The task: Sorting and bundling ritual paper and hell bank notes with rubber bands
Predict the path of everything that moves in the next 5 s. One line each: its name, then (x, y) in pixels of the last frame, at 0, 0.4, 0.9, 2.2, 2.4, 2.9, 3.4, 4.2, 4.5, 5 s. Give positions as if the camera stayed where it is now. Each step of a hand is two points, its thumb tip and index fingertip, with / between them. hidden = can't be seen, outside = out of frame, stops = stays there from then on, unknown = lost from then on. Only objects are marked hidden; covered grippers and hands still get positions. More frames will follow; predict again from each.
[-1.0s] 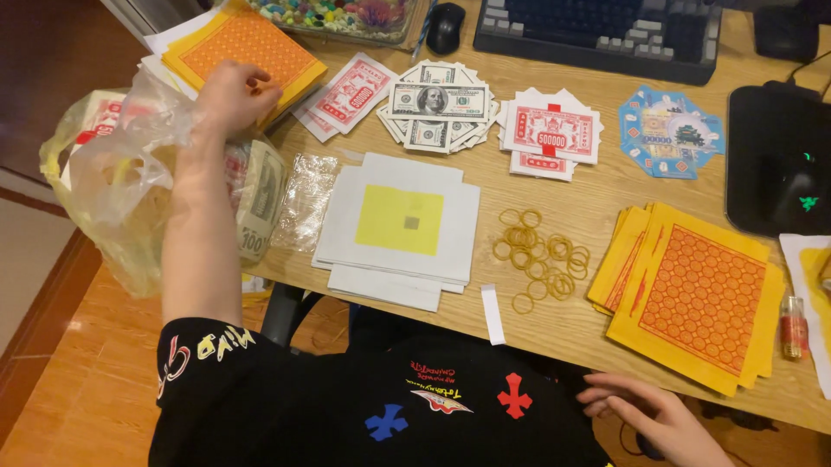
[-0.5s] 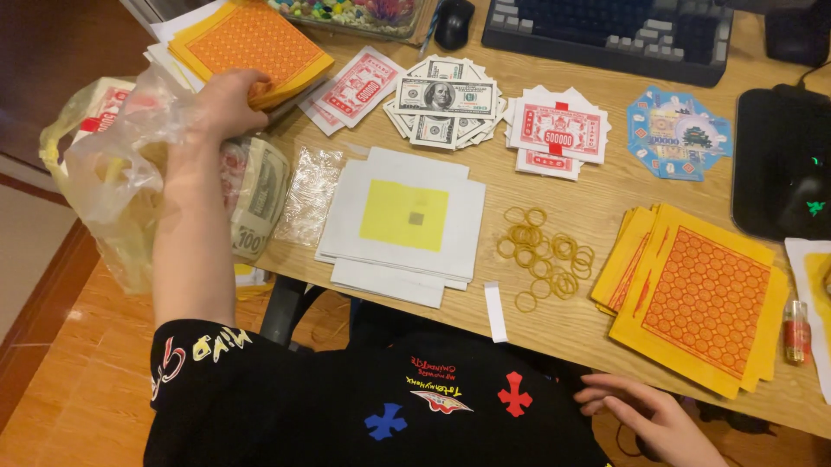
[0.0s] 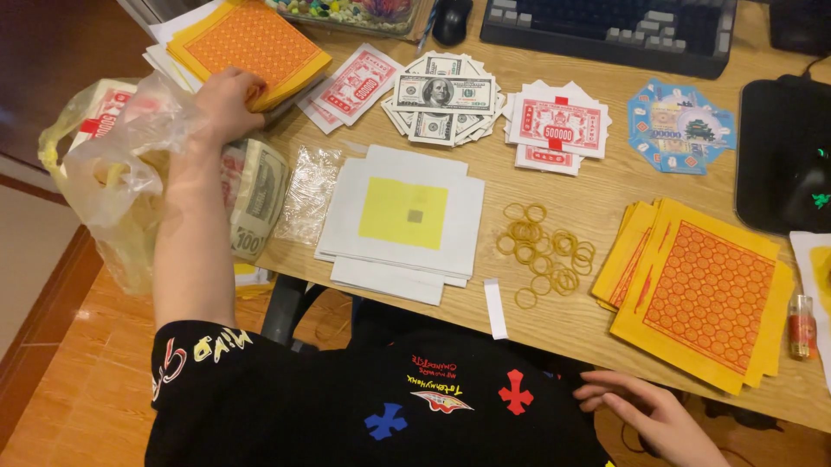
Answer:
stack of orange patterned joss paper: (251, 49) (249, 47) (250, 47) outside outside (525, 95) (663, 239) (623, 244) (621, 252) (618, 256)
left hand: (260, 119)/(263, 85) (259, 107)/(265, 87) (253, 99)/(254, 88) (188, 25)/(189, 18) outside (417, 125)/(442, 90) (573, 283)/(598, 269) (642, 255)/(642, 210) (627, 249)/(625, 203) (621, 246)/(616, 199)
right hand: (606, 400)/(583, 380) (604, 400)/(581, 380) (601, 401)/(579, 381) (598, 396)/(574, 377) (593, 393)/(569, 373) (588, 342)/(550, 284) (709, 263)/(700, 226) (609, 276)/(685, 204) (603, 275)/(672, 202) (588, 275)/(659, 196)

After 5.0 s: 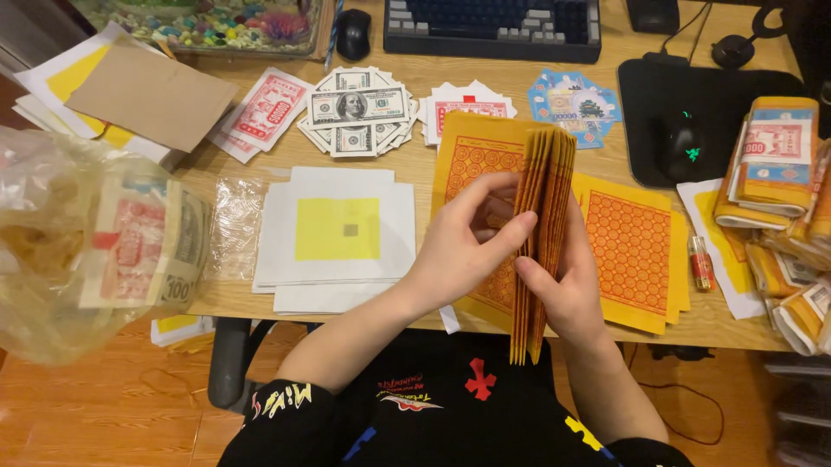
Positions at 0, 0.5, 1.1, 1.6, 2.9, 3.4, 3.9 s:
stack of orange patterned joss paper: (532, 231) (529, 232) (531, 233) (527, 229) (479, 209) (446, 197) (524, 244)
sheaf of orange patterned joss paper: hidden hidden hidden hidden (665, 223) (672, 240) (638, 233)
left hand: (532, 221)/(521, 180) (545, 232)/(524, 178) (534, 228)/(520, 181) (534, 227)/(521, 181) (473, 202)/(472, 184) (447, 182)/(442, 166) (540, 243)/(526, 215)
right hand: (511, 253)/(556, 171) (523, 248)/(559, 175) (534, 254)/(559, 186) (543, 245)/(559, 184) (709, 260)/(738, 223) (676, 278)/(678, 288) (587, 371)/(610, 280)

